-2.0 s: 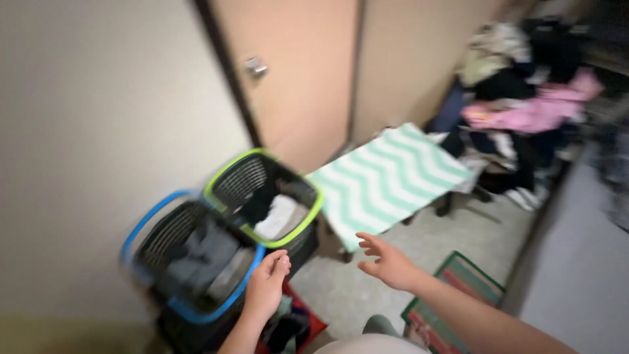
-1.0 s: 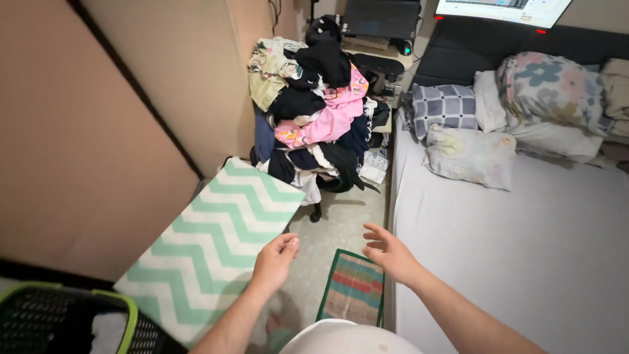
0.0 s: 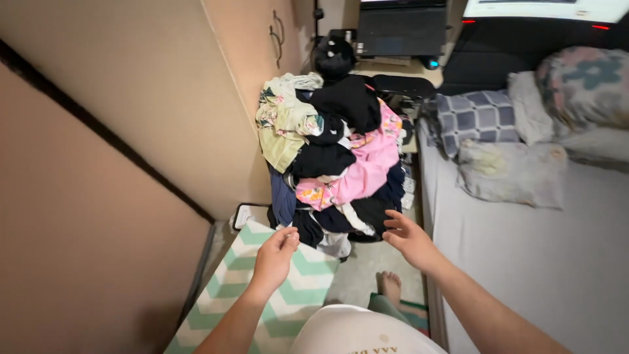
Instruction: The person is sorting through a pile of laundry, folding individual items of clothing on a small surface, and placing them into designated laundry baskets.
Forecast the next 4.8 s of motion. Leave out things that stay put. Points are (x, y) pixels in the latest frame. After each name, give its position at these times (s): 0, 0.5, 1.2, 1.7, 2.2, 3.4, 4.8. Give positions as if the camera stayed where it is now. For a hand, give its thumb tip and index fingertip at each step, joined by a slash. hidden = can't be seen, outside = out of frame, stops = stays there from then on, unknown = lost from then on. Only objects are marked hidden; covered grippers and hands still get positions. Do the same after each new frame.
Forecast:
light green floral shirt: (285, 118) (285, 118) (285, 118) (285, 118) (289, 97) (309, 87) (294, 130)
left hand: (294, 236)/(296, 231) (326, 173)/(322, 176) (301, 168)/(298, 173) (318, 128)/(309, 134) (309, 101)/(297, 104) (247, 87)/(247, 85) (275, 104)/(269, 95)
right hand: (384, 235)/(388, 212) (391, 157)/(380, 137) (373, 153)/(364, 135) (379, 145)/(371, 126) (373, 112)/(359, 102) (372, 44)/(346, 37) (362, 79)/(352, 86)

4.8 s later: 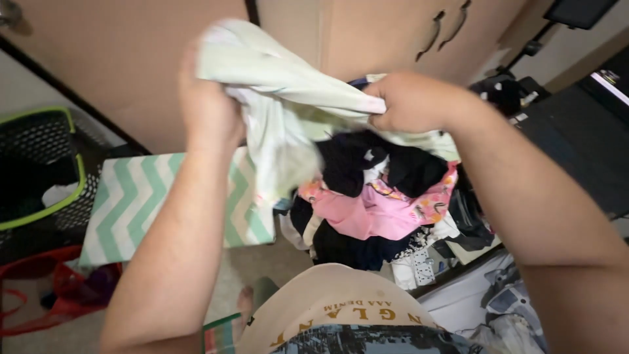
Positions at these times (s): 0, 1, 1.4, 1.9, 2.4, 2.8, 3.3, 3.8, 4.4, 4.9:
light green floral shirt: (285, 103) (3, 191) (38, 185) (21, 150) (37, 140) (80, 129) (60, 157) (55, 132) outside (22, 107)
left hand: (224, 50)/(221, 35) outside outside outside outside outside (58, 120)/(76, 95) outside outside outside
right hand: (377, 123)/(367, 119) (130, 102)/(134, 105) (69, 208)/(78, 186) (69, 155)/(91, 102) (117, 142)/(123, 140) (133, 95)/(155, 100) (42, 147)/(45, 112) (124, 91)/(122, 90) (90, 110)/(99, 110) (99, 85)/(100, 83)

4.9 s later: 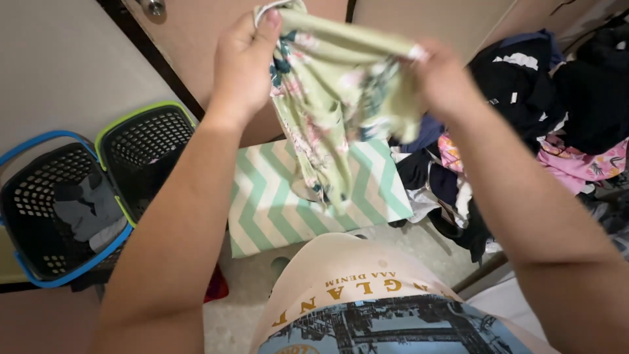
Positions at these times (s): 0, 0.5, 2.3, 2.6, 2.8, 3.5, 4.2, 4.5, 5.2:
light green floral shirt: (334, 93) (384, 90) (394, 99) (387, 95) (392, 102) (336, 95) (349, 90) (347, 79) (341, 108)
left hand: (278, 14)/(285, 21) (357, 95)/(369, 93) (293, 63)/(305, 61) (307, 49)/(323, 29) (323, 106)/(343, 71) (264, 42)/(262, 31) (285, 28)/outside (300, 9)/outside (362, 15)/(371, 11)
right hand: (412, 62)/(398, 61) outside outside outside (532, 3)/(497, 8) (435, 42)/(448, 46) (389, 12)/(415, 37) outside/(400, 4) (354, 6)/(324, 19)

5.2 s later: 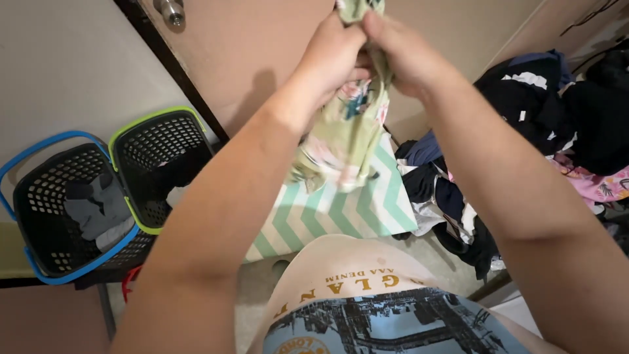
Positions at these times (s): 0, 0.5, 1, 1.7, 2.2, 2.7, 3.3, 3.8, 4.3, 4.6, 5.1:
light green floral shirt: (349, 118) (355, 108) (325, 121) (347, 107) (359, 123) (336, 146) (334, 134) (317, 197) (314, 186) (316, 191) (312, 192)
left hand: (372, 30)/(381, 26) (374, 65)/(367, 35) (319, 39)/(321, 39) (331, 53)/(336, 68) (365, 108)/(362, 59) (336, 124)/(326, 116) (310, 148)/(314, 142) (322, 257)/(315, 255) (311, 190)/(305, 189) (314, 192)/(308, 192) (303, 236)/(307, 210)
right hand: (366, 23)/(336, 33) (371, 60)/(355, 53) (375, 130)/(381, 130) (393, 73)/(378, 77) (373, 97)/(358, 86) (363, 112)/(354, 101) (358, 141)/(353, 138) (347, 240)/(341, 241) (333, 187)/(333, 183) (335, 189)/(339, 199) (349, 209)/(343, 194)

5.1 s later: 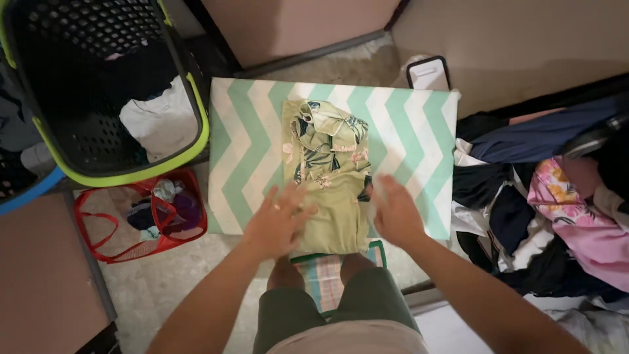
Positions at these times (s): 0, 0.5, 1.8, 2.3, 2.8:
light green floral shirt: (327, 175) (327, 167) (224, 210) (153, 198) (89, 106)
left hand: (301, 236)/(314, 203) (307, 221)/(320, 203) (205, 219)/(210, 187) (93, 210)/(97, 182) (8, 92)/(21, 88)
right hand: (373, 209)/(371, 189) (360, 214)/(330, 196) (232, 190)/(247, 182) (151, 180)/(172, 165) (73, 77)/(101, 78)

